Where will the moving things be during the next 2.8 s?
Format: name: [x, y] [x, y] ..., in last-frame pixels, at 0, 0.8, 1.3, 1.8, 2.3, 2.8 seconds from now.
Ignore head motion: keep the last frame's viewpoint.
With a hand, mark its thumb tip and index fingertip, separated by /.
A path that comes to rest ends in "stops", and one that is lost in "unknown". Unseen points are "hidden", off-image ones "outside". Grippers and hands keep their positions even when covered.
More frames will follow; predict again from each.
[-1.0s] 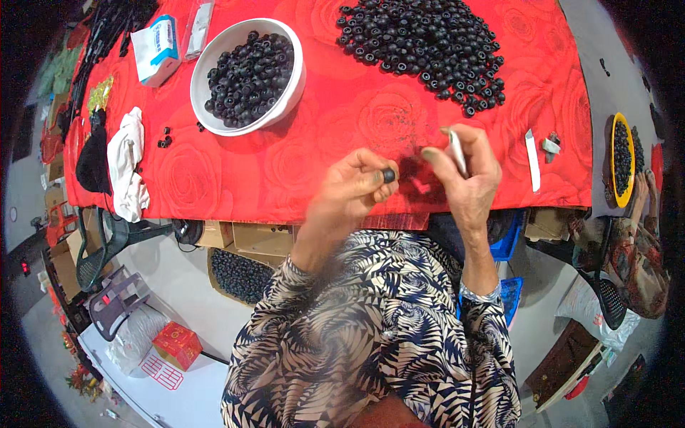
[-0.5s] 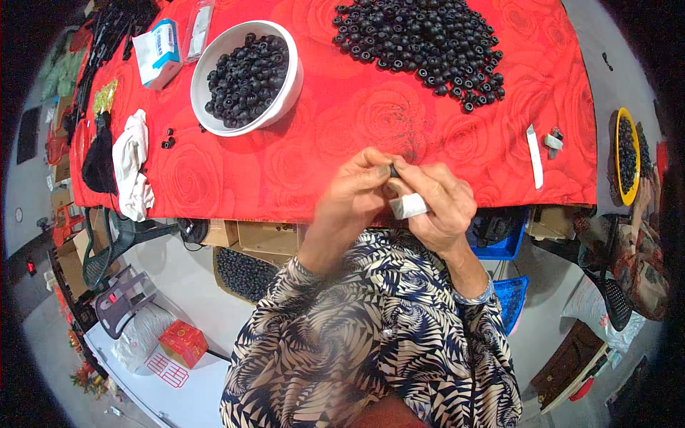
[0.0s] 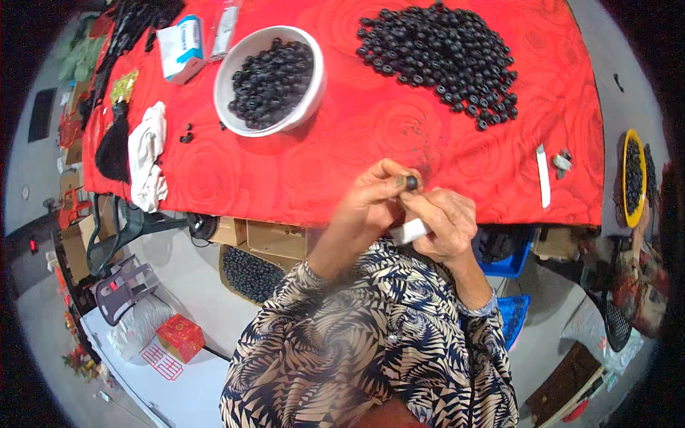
small black plastic bead: hidden hidden hidden [424, 159] [413, 188] [417, 187]
white-wrapped trimming blade: [410, 230] [493, 198] [485, 197] [485, 210] [448, 215] [449, 222]
left hand: [397, 180]/[400, 173] [396, 114]/[397, 102] [450, 115]/[456, 106] [419, 160]/[423, 145] [400, 187]/[406, 173] [405, 187]/[411, 176]
right hand: [414, 204]/[411, 194] [477, 184]/[487, 175] [472, 191]/[483, 176] [463, 192]/[471, 184] [415, 200]/[424, 180] [422, 200]/[425, 189]

